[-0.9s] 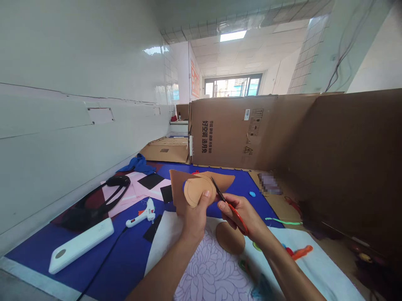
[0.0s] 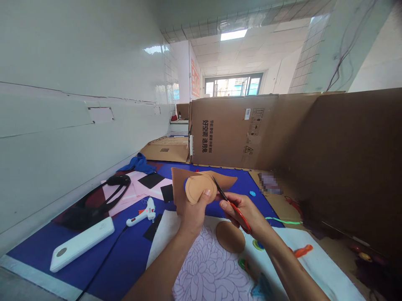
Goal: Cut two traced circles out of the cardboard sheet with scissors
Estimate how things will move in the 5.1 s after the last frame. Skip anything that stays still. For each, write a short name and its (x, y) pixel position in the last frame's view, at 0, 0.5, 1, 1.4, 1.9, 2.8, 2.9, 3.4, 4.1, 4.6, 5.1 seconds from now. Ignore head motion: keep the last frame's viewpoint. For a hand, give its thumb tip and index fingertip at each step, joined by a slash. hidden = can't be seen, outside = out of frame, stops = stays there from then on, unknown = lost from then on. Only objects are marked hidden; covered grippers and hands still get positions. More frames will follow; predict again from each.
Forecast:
right hand: (216, 203)/(212, 204) (211, 203)/(220, 211) (212, 204)/(216, 211) (214, 203)/(210, 204) (214, 203)/(210, 204) (211, 201)/(215, 211) (210, 202)/(213, 210) stops

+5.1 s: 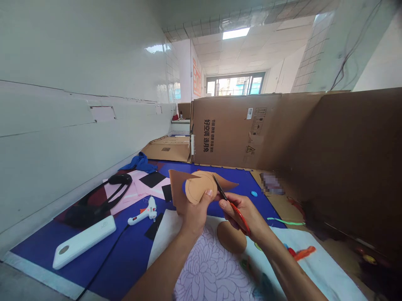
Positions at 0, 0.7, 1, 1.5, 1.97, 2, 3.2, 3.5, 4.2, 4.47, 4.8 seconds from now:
red-handled scissors: (231, 206) (226, 205) (228, 205) (228, 205) (230, 205) (230, 205) (231, 205) (231, 205) (227, 204) (222, 205) (224, 205)
right hand: (216, 202)/(216, 207) (213, 201)/(216, 211) (214, 201)/(216, 210) (215, 200)/(217, 210) (214, 202)/(219, 210) (214, 202)/(219, 210) (215, 200)/(221, 208) (217, 199)/(217, 206) (213, 198)/(218, 209) (207, 201)/(212, 208) (209, 200)/(214, 209)

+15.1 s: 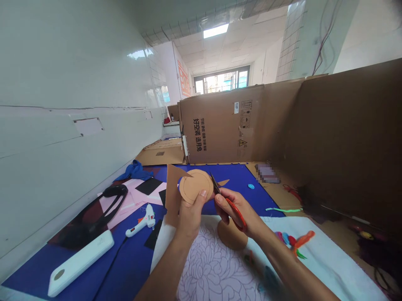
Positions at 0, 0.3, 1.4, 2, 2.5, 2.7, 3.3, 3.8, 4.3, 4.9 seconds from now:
red-handled scissors: (226, 201) (227, 200) (226, 200) (227, 200) (226, 200) (227, 198) (239, 188) (253, 183) (248, 192) (241, 201)
cardboard sheet with cutouts: (173, 189) (173, 189) (174, 189) (173, 189) (173, 189) (175, 188) (208, 202) stops
cardboard circle: (196, 186) (196, 186) (197, 186) (197, 186) (196, 185) (198, 186) (200, 187) (189, 183) (191, 182) (217, 193)
left hand: (205, 189)/(199, 178) (205, 190)/(200, 179) (204, 190)/(199, 178) (204, 190)/(197, 176) (204, 190)/(195, 176) (206, 190)/(201, 177) (210, 193)/(210, 189) (197, 184)/(199, 184) (201, 186)/(202, 186) (225, 199)/(222, 200)
right hand: (213, 197)/(218, 207) (212, 196)/(216, 207) (212, 197)/(216, 205) (211, 196)/(216, 205) (209, 196)/(217, 206) (212, 191)/(217, 201) (226, 183)/(230, 186) (238, 176)/(242, 177) (233, 188)/(238, 184) (224, 199)/(231, 192)

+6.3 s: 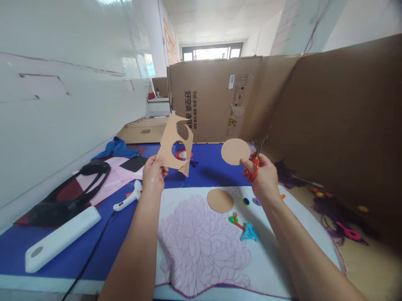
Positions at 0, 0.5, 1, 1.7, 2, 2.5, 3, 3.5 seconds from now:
red-handled scissors: (255, 163) (252, 163) (246, 164) (234, 169) (238, 167) (239, 167) (240, 166) (244, 164)
cardboard sheet with cutouts: (175, 145) (145, 159) stops
cardboard circle: (236, 152) (232, 153) (226, 154) (211, 169) (214, 170) (214, 167) (216, 167) (212, 163)
left hand: (164, 157)/(160, 157) (142, 163)/(142, 164) (153, 159)/(140, 156) (208, 167)/(204, 172) (211, 172)/(205, 178) (210, 170)/(205, 177) (211, 173)/(207, 179) (206, 171)/(204, 176)
right hand: (240, 159)/(249, 155) (238, 159)/(245, 156) (232, 160)/(239, 156) (219, 169)/(224, 163) (223, 166)/(229, 160) (224, 165)/(230, 160) (226, 165)/(231, 159) (229, 164)/(235, 158)

